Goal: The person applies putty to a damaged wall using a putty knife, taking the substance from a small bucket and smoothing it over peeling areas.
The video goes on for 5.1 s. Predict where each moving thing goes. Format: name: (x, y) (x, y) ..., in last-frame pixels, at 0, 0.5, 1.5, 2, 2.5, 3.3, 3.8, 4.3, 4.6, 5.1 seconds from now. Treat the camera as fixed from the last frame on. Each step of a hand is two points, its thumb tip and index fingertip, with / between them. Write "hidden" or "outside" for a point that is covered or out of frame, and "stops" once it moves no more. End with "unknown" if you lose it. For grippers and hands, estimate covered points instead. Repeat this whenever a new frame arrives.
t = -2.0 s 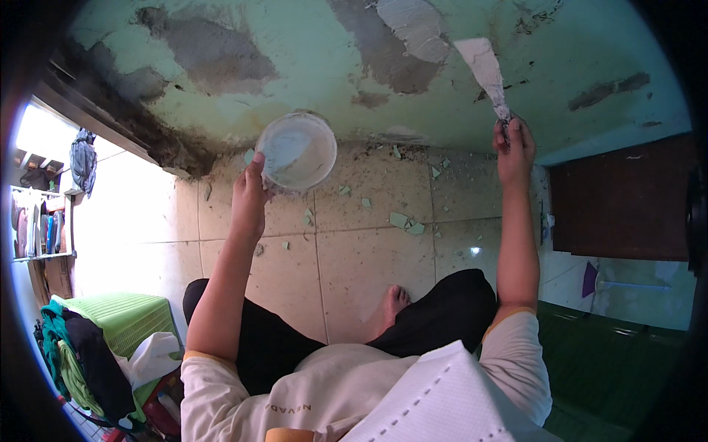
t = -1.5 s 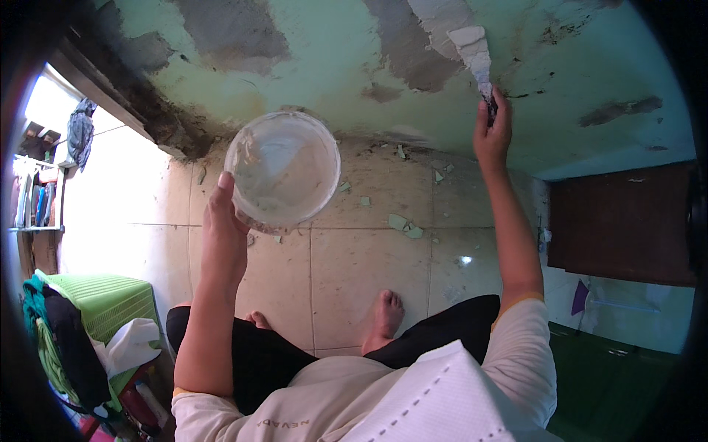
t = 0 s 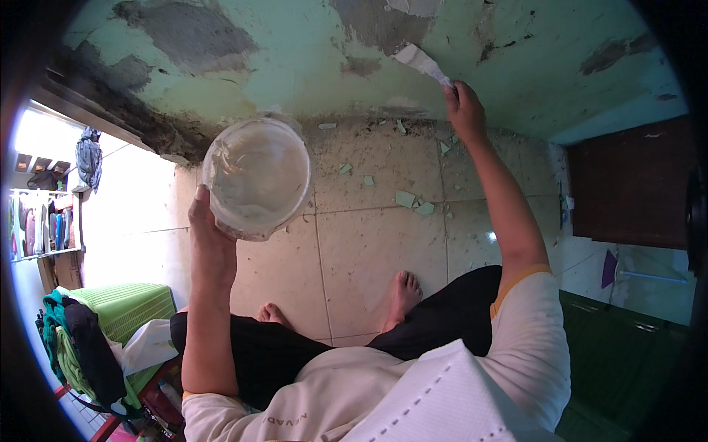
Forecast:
putty knife: (427, 66) (433, 73) (446, 76) (449, 79) (448, 71) (435, 61) (424, 63) (431, 74) (430, 20) (413, 28)
right hand: (447, 92)/(454, 87) (453, 99)/(456, 84) (456, 96)/(464, 88) (459, 102)/(467, 94) (451, 97)/(458, 90) (435, 85)/(445, 85) (422, 90)/(432, 90) (425, 100)/(436, 100) (418, 51)/(431, 53) (407, 58)/(421, 57)

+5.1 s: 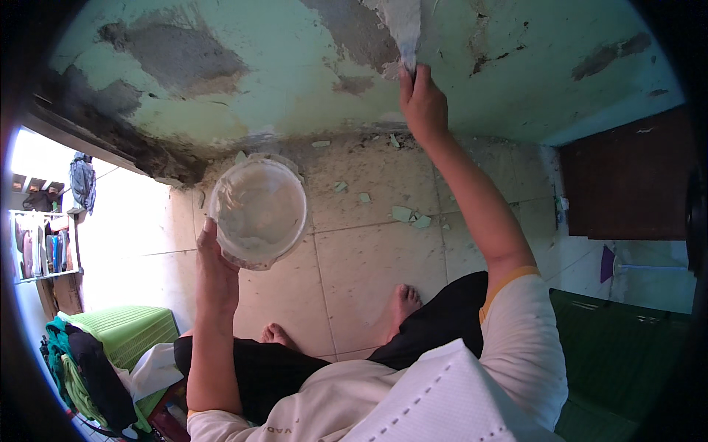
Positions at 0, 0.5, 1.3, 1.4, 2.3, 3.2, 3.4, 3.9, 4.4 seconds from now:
putty knife: (407, 44) (401, 57) (428, 34) (416, 48) (420, 80) (411, 71) (415, 80) (409, 78) (399, 101)
right hand: (402, 76)/(415, 74) (399, 86)/(412, 86) (417, 70)/(430, 72) (409, 84)/(422, 84) (418, 112)/(424, 108) (407, 98)/(411, 103) (414, 107)/(418, 110) (408, 106)/(412, 107) (397, 124)/(400, 126)

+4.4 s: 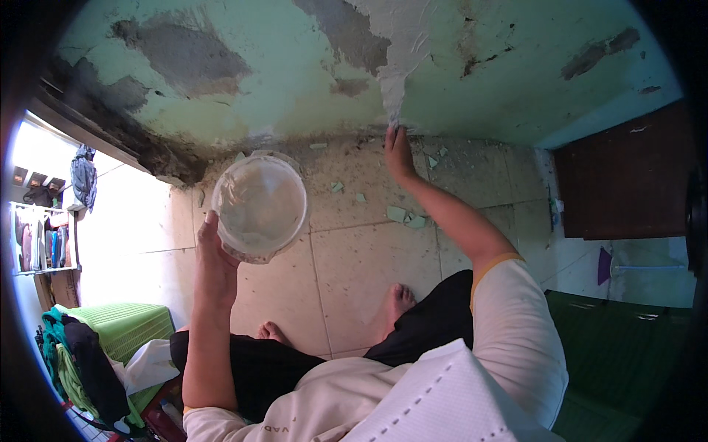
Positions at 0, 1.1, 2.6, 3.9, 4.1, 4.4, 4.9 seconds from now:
small white plastic putty bucket: (260, 208) (254, 205) (254, 130) (297, 151) (290, 137) (285, 130) (268, 123)
putty knife: (393, 104) (424, 45) (308, 156) (310, 147) (301, 136) (302, 125) (351, 53)
left hand: (206, 213)/(232, 202) (202, 212)/(230, 200) (212, 115)/(225, 106) (258, 144)/(266, 127) (251, 133)/(259, 125) (239, 124)/(255, 121) (218, 112)/(243, 113)
right hand: (390, 125)/(394, 128) (412, 77)/(416, 85) (364, 187)/(367, 160) (340, 158)/(340, 150) (348, 152)/(343, 147) (355, 146)/(348, 143) (393, 102)/(390, 97)

